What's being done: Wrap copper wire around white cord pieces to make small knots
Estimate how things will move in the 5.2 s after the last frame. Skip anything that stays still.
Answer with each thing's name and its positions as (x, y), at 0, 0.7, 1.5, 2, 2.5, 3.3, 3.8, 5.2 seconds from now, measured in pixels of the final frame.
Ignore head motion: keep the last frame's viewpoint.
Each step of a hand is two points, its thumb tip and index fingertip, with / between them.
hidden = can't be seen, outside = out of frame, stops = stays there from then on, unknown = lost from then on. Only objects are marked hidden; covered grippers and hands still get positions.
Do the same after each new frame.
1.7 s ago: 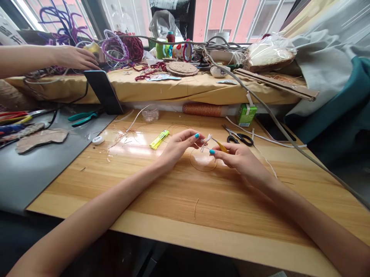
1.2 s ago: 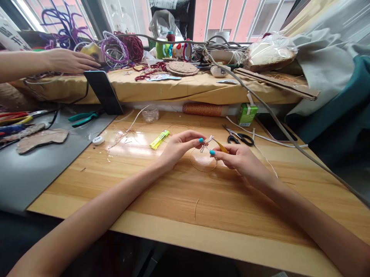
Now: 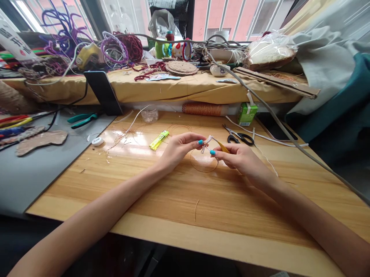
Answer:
yellow tweezers: (223, 148) (227, 144) (211, 151) (209, 151) (210, 152) (209, 155) (209, 156) (210, 151)
small white cord piece wrapped with copper wire: (206, 143) (207, 135) (198, 141) (197, 141) (198, 142) (200, 143) stops
left hand: (203, 142)/(206, 139) (197, 134)/(197, 136) (200, 144)/(199, 143) (197, 144)/(198, 143) (198, 144)/(199, 143) (201, 144)/(200, 143) stops
right hand: (212, 151)/(211, 157) (214, 148)/(215, 154) (213, 156)/(208, 151) (219, 151)/(213, 150) (221, 150)/(214, 150) (216, 155)/(213, 156) (222, 155)/(216, 160) (219, 153)/(213, 153)

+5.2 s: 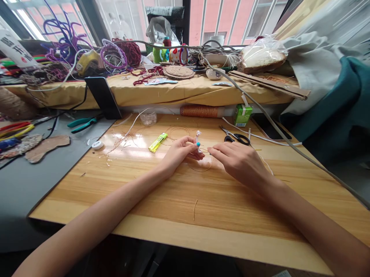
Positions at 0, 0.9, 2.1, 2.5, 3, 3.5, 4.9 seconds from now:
yellow tweezers: (207, 152) (252, 151) (244, 148) (244, 155) (209, 156) (204, 160) (205, 156)
small white cord piece wrapped with copper wire: (198, 142) (203, 149) (197, 151) (195, 151) (196, 152) (196, 152) (197, 155)
right hand: (216, 153)/(210, 154) (212, 158)/(210, 159) (213, 157)/(205, 155) (212, 161)/(202, 162) (211, 159)/(204, 155) (216, 160)/(207, 160) (216, 158)/(208, 157)

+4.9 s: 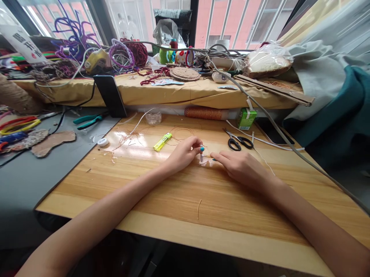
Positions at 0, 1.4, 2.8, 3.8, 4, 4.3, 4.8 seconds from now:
yellow tweezers: (209, 158) (210, 158) hidden (253, 150) (255, 152) (248, 152) (241, 161)
small white cord piece wrapped with copper wire: (202, 156) (203, 160) (194, 134) (204, 160) (206, 163) stops
left hand: (202, 148)/(201, 149) (203, 152)/(203, 154) (196, 134)/(195, 140) (198, 151)/(206, 154) (202, 161)/(205, 162) (201, 159)/(206, 161) (203, 160)/(208, 163)
right hand: (221, 159)/(212, 158) (216, 158)/(217, 163) (234, 137)/(233, 141) (233, 138)/(224, 145) (230, 144)/(229, 141) (221, 147)/(222, 157) (215, 154)/(216, 165)

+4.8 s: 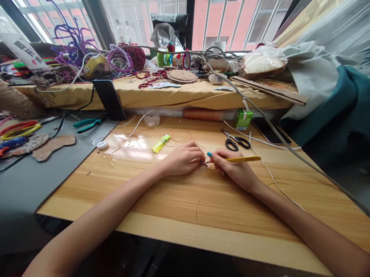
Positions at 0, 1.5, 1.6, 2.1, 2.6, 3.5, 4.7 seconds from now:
yellow tweezers: (237, 160) (238, 171) (238, 174) (239, 170) (237, 168) (231, 180) (241, 156)
small white cord piece wrapped with copper wire: (205, 164) (205, 160) (202, 155) (202, 150) (203, 152) (205, 151) (204, 154)
left hand: (200, 160)/(205, 163) (200, 158)/(206, 159) (198, 155)/(208, 152) (200, 154)/(202, 151) (200, 157)/(203, 153) (207, 155)/(210, 153) (204, 150)/(206, 144)
right hand: (212, 154)/(213, 165) (212, 157)/(207, 161) (213, 159)/(206, 161) (214, 158)/(213, 153) (213, 158)/(210, 158) (213, 164)/(208, 165) (217, 148)/(219, 148)

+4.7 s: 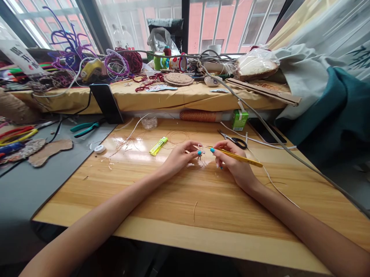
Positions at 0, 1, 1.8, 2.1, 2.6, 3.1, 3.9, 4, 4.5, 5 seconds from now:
yellow tweezers: (237, 157) (244, 157) (242, 149) (242, 150) (235, 152) (236, 155) (231, 153) (233, 159) (229, 153) (228, 170)
small white cord piece wrapped with copper wire: (201, 156) (206, 163) (191, 161) (196, 163) (208, 170) (209, 172) (207, 173) (208, 173) (209, 173) (207, 165)
left hand: (201, 152)/(202, 146) (205, 174)/(207, 153) (190, 149)/(198, 146) (192, 157)/(195, 158) (201, 163)/(209, 166) (203, 171)/(209, 173) (203, 170)/(209, 174) (203, 170)/(208, 173) (202, 170)/(208, 175) (203, 169)/(206, 173)
right hand: (213, 149)/(215, 150) (219, 144)/(212, 149) (219, 143)/(219, 152) (218, 144)/(218, 153) (215, 148)/(220, 161) (214, 150)/(218, 165) (212, 151)/(216, 164) (211, 155)/(215, 167) (213, 151)/(213, 161) (210, 158)/(206, 158)

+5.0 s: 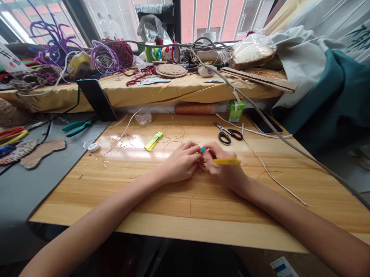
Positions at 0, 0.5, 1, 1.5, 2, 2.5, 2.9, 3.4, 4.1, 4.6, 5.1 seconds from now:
yellow tweezers: (224, 162) (237, 176) (232, 160) (232, 166) (231, 167) (227, 174) (225, 176) (223, 177) (221, 178) (236, 156) (232, 160)
small white cord piece wrapped with copper wire: (203, 158) (201, 150) (197, 145) (198, 149) (198, 148) (197, 149) (196, 149) (196, 149) (196, 149) stops
left hand: (199, 162)/(202, 166) (198, 153)/(201, 151) (197, 149)/(195, 146) (199, 153)/(201, 149) (198, 152)/(200, 150) (197, 154)/(200, 157) (199, 154)/(201, 157) (198, 153)/(199, 162) (196, 153)/(198, 161) (197, 149)/(199, 153) (198, 150)/(196, 149)
right hand: (205, 151)/(202, 151) (207, 156)/(203, 156) (205, 151)/(205, 145) (207, 152)/(206, 154) (206, 152)/(206, 155) (204, 156)/(203, 159) (204, 159)/(201, 161) (203, 160)/(199, 162) (203, 160)/(199, 164) (209, 145)/(212, 142) (205, 150)/(208, 147)

